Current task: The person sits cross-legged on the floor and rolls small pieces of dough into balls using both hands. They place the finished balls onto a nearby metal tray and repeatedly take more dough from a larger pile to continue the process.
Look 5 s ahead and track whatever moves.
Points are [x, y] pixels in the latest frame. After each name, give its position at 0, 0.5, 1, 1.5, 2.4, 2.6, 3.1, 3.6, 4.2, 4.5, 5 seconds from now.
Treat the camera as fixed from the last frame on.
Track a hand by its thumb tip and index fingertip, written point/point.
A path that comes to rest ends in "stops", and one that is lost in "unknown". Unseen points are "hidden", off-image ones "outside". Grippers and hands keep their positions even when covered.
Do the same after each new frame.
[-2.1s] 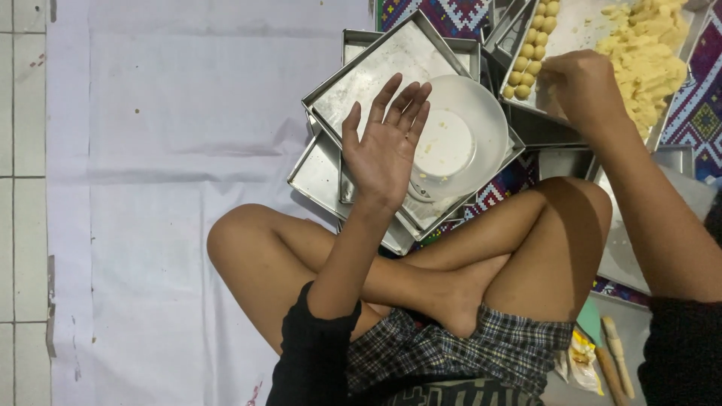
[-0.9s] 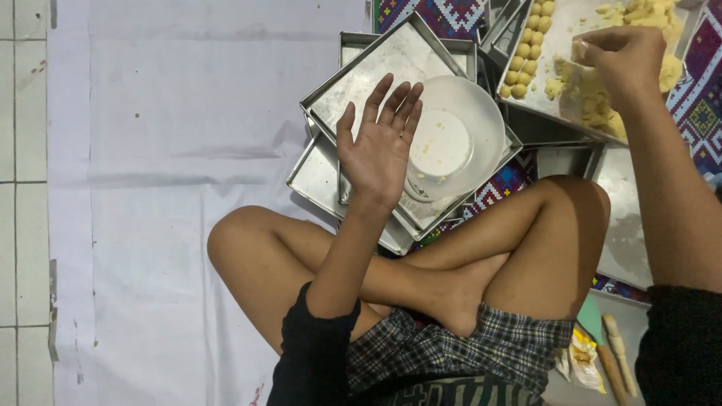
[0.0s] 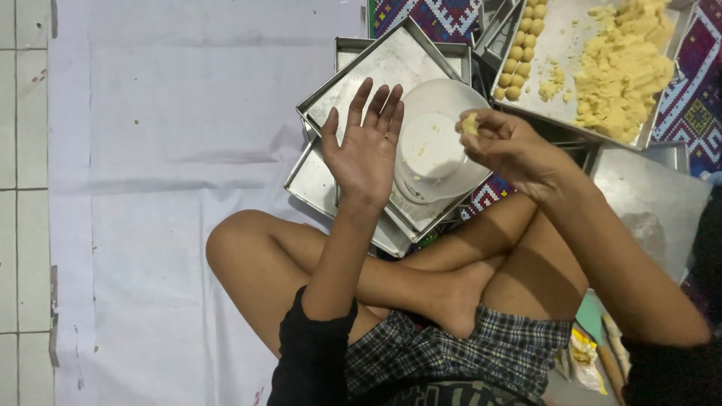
small piece of yellow dough: [469, 124] [436, 145] [434, 137] [446, 131] [449, 119] [446, 124] [446, 121] [440, 125] [435, 140] [446, 125] [446, 127]
left hand: [334, 110]/[368, 82] [328, 116]/[361, 90] [317, 129]/[366, 93] [292, 167]/[338, 129] [300, 200]/[338, 165] [299, 198]/[335, 163] [303, 193]/[337, 158] [301, 193]/[335, 153] stops
right hand: [473, 142]/[463, 115] [440, 143]/[431, 133] [430, 133]/[426, 128] [451, 124]/[439, 120] [444, 129]/[433, 115] [443, 134]/[432, 118] [442, 132]/[432, 110] [442, 121]/[433, 111] [436, 136]/[431, 124] [438, 148]/[433, 117] [436, 134]/[431, 114]

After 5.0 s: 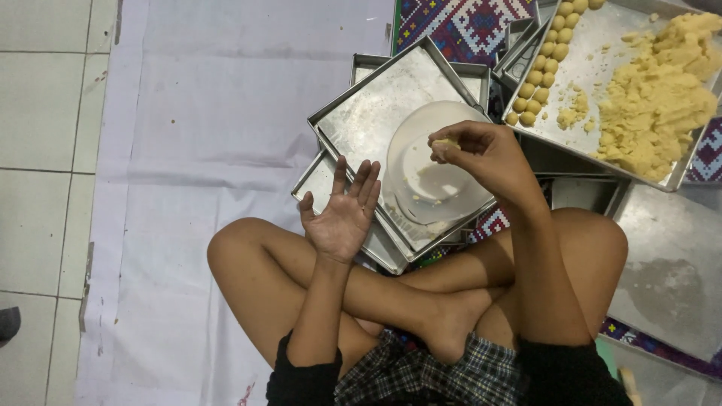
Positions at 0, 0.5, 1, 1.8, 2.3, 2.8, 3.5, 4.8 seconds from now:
small piece of yellow dough: [444, 147] [449, 147] [445, 143] [440, 144] [442, 141] [448, 133] [453, 144] [455, 144]
left hand: [306, 196]/[340, 160] [306, 196]/[341, 158] [307, 195]/[341, 158] [305, 193]/[340, 157] [305, 192]/[341, 157] [305, 192]/[342, 156] [314, 199]/[335, 160] [419, 225]/[392, 196]
right hand: [433, 152]/[431, 133] [445, 146]/[441, 135] [440, 138]/[439, 131] [443, 140]/[436, 125] [446, 138]/[438, 120] [460, 136]/[443, 113] [451, 136]/[448, 125] [446, 139]/[446, 127]

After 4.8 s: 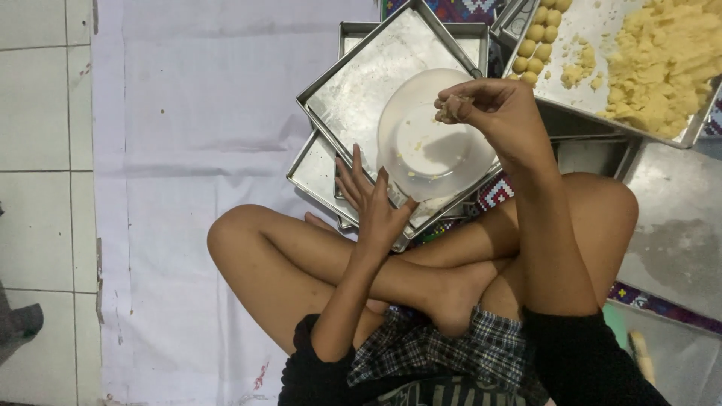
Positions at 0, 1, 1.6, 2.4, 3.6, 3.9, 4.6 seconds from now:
small piece of yellow dough: [451, 108] [438, 120] [436, 123] [456, 108] [454, 98] [448, 102] [444, 104]
white kitchen scale with translucent bowl: [434, 135] [434, 135] [434, 135] [429, 127] [433, 100] stops
left hand: [419, 198]/[390, 170] [389, 199]/[371, 169] [389, 202]/[374, 176] [423, 193]/[381, 163] [383, 202]/[367, 181] [375, 200]/[368, 177] [371, 198]/[366, 174]
right hand: [442, 103]/[441, 90] [442, 115]/[433, 107] [435, 125]/[425, 111] [454, 109]/[447, 90] [450, 97]/[448, 84] [447, 94]/[445, 83] [440, 103]/[436, 85]

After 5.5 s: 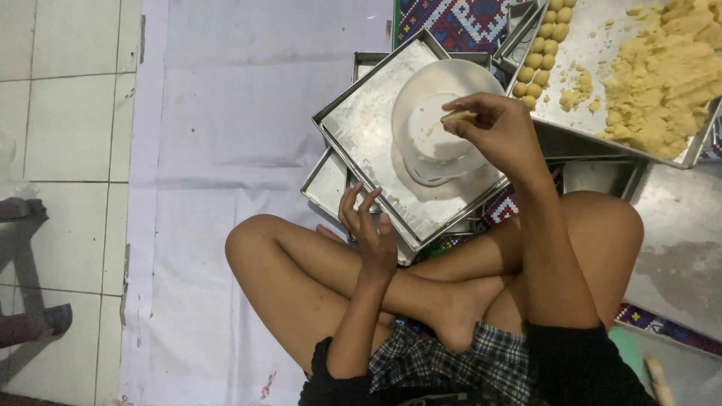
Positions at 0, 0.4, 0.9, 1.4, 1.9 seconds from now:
small piece of yellow dough: [457, 118] [455, 123] [442, 139] stops
right hand: [443, 128]/[444, 106] [444, 133]/[443, 116] [444, 141]/[437, 125] [453, 130]/[449, 113] [454, 138]/[450, 126]

